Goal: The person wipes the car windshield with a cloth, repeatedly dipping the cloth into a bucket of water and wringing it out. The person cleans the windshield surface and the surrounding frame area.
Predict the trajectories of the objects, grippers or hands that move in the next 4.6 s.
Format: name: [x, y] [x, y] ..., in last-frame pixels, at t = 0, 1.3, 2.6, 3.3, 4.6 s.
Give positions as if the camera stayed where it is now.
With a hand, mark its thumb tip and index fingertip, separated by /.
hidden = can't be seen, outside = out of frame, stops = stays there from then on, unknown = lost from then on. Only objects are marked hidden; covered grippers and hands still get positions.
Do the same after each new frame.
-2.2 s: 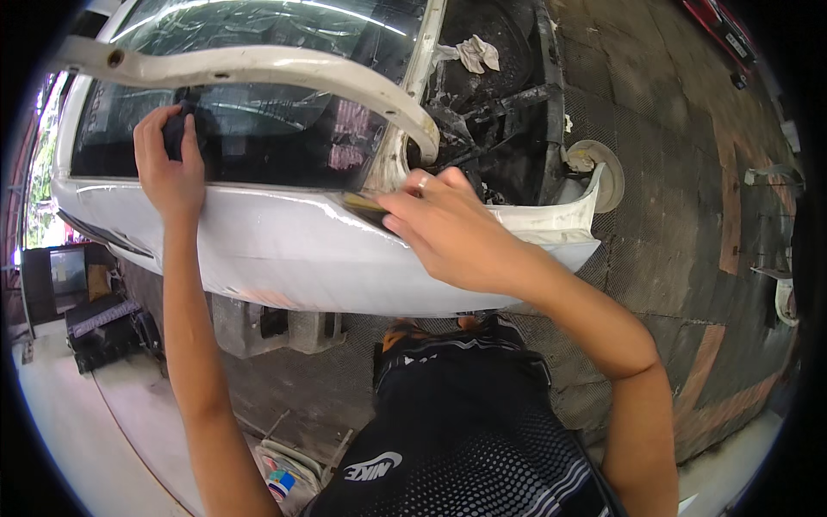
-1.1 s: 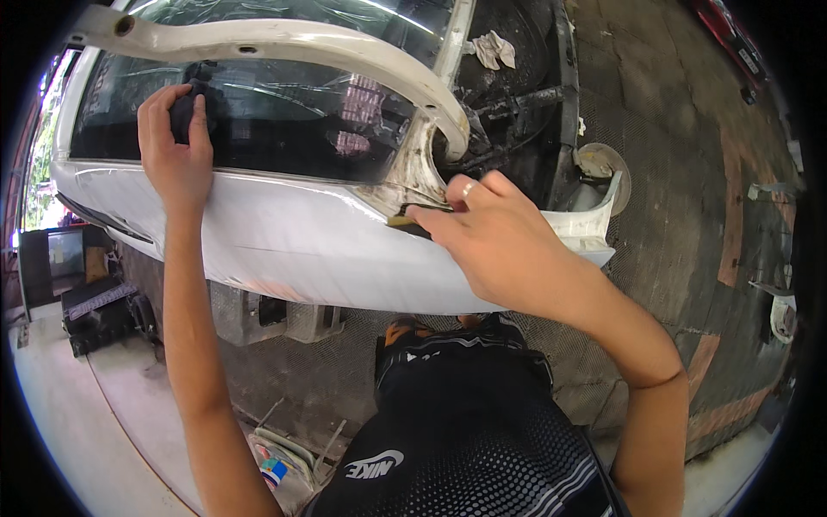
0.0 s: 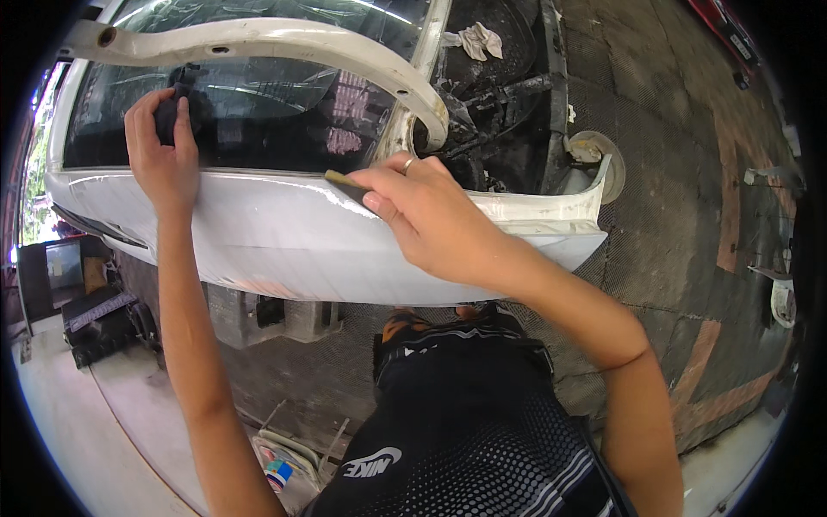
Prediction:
dark blue cloth: hidden [197, 92] [194, 102] [183, 111] [176, 114]
yellow sanding block with black sandpaper: [349, 187] [407, 166] [444, 177] [402, 169] [385, 165]
right hand: [374, 207]/[356, 185] [428, 175]/[412, 161] [442, 192]/[442, 167] [391, 192]/[400, 162] [384, 180]/[405, 167]

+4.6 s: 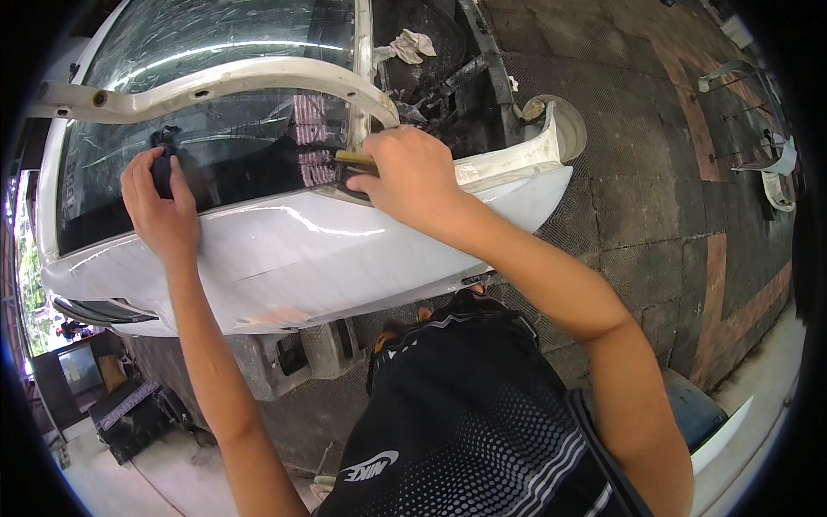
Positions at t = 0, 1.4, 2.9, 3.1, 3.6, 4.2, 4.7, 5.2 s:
yellow sanding block with black sandpaper: [358, 171] [365, 192] [355, 193] [343, 193] [341, 193] [352, 166] [359, 179] [368, 172]
right hand: [360, 184]/[376, 167] [382, 184]/[365, 178] [366, 186]/[359, 177] [359, 188]/[356, 181] [353, 187]/[354, 179] [351, 178]/[356, 157] [369, 181]/[368, 162] [368, 181]/[373, 169]

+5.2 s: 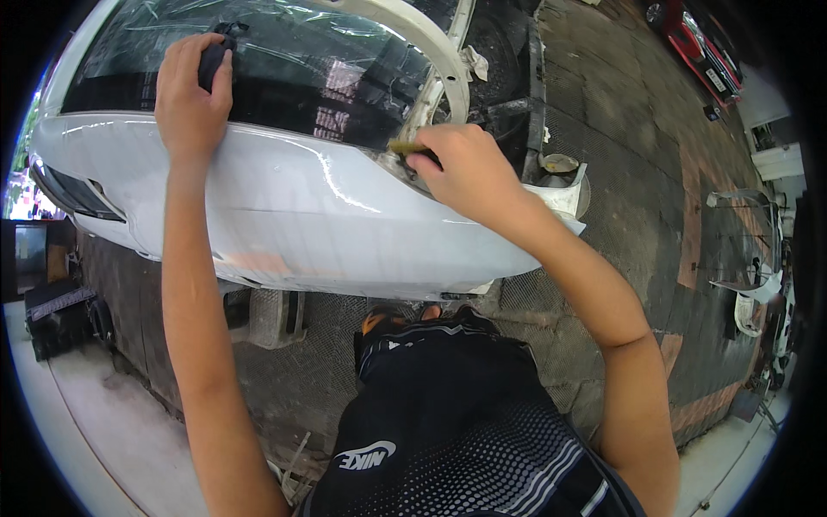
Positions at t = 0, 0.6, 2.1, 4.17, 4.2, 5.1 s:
dark blue cloth: [212, 62] [206, 63] [534, 416] [600, 218] [595, 217] [558, 203]
yellow sanding block with black sandpaper: [411, 155] [392, 170] [591, 394] [604, 198] [600, 197] [555, 207]
left hand: [224, 51]/[219, 36] [220, 54]/[213, 39] [574, 406]/[569, 379] [605, 201]/[594, 203] [601, 202]/[588, 204] [552, 187]/[551, 195]
right hand: [408, 163]/[416, 154] [394, 171]/[398, 162] [590, 401]/[590, 397] [605, 192]/[602, 196] [600, 192]/[599, 196] [551, 201]/[548, 202]

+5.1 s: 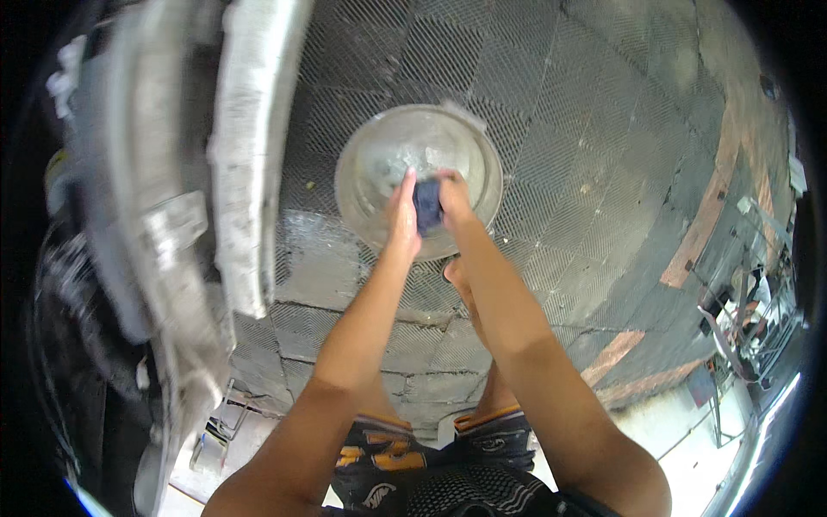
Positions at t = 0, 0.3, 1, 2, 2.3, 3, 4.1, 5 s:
dark blue cloth: [426, 204] [454, 289] [292, 473] [152, 468] [92, 486] hidden hidden hidden
yellow sanding block with black sandpaper: [446, 185] [497, 214] [360, 401] outside [113, 509] hidden hidden hidden
left hand: [415, 171]/[421, 178] [456, 237]/[465, 224] [264, 475]/[258, 453] [142, 474]/[136, 464] unknown
right hand: [435, 175]/[433, 171] [480, 219]/[503, 185] [339, 410]/[336, 382] outside/[154, 509] unknown

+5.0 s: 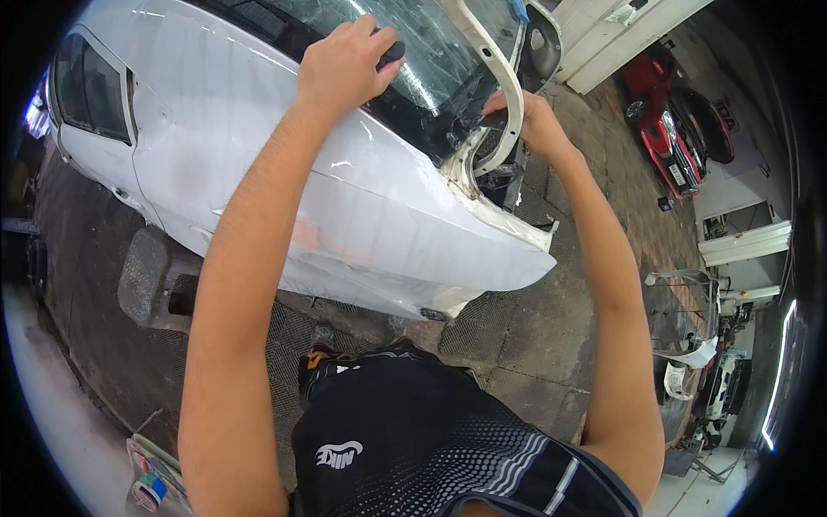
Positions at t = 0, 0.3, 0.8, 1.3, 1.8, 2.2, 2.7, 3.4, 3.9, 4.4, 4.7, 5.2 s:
dark blue cloth: [389, 53] [374, 53] [348, 42] [322, 33] [316, 38] [312, 40] [310, 39] [308, 41] [307, 34] hidden hidden hidden
yellow sanding block with black sandpaper: [494, 119] [498, 112] [504, 103] [510, 95] [515, 71] [520, 68] [519, 69] [516, 70] [499, 105] [471, 160] stops
left hand: [399, 56]/[386, 42] [386, 57]/[377, 41] [483, 91]/[456, 83] [340, 25]/[325, 18] [334, 27]/[320, 20] [330, 29]/[317, 22] [325, 26]/[314, 20] [322, 28]/[309, 21] [329, 25]/[316, 16] [337, 23]/[323, 15] [325, 22]/[308, 16] [332, 22]/[317, 15]
right hand: [502, 120]/[488, 107] [494, 138]/[473, 134] [486, 134]/[468, 130] [515, 97]/[505, 96] [525, 66]/[511, 64] [529, 64]/[514, 58] [514, 97]/[498, 93] [528, 64]/[511, 60] [509, 103]/[494, 101] [479, 150]/[463, 151] stops

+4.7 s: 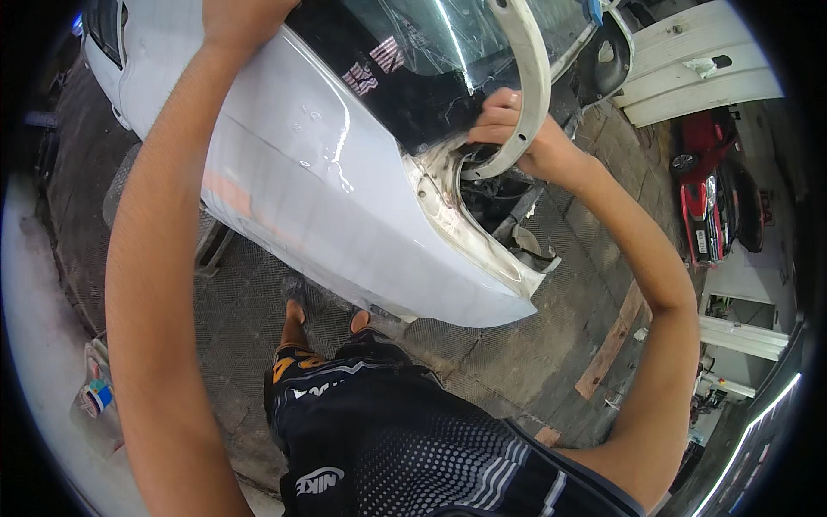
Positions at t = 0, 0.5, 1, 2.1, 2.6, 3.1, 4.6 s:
yellow sanding block with black sandpaper: [479, 151] [481, 154] hidden [476, 188] [482, 182] [514, 220] [487, 201]
right hand: [493, 144]/[479, 139] [494, 149]/[475, 144] [538, 128]/[520, 113] [467, 189]/[477, 179] [473, 182]/[486, 180] [510, 210]/[515, 198] [483, 206]/[515, 201]

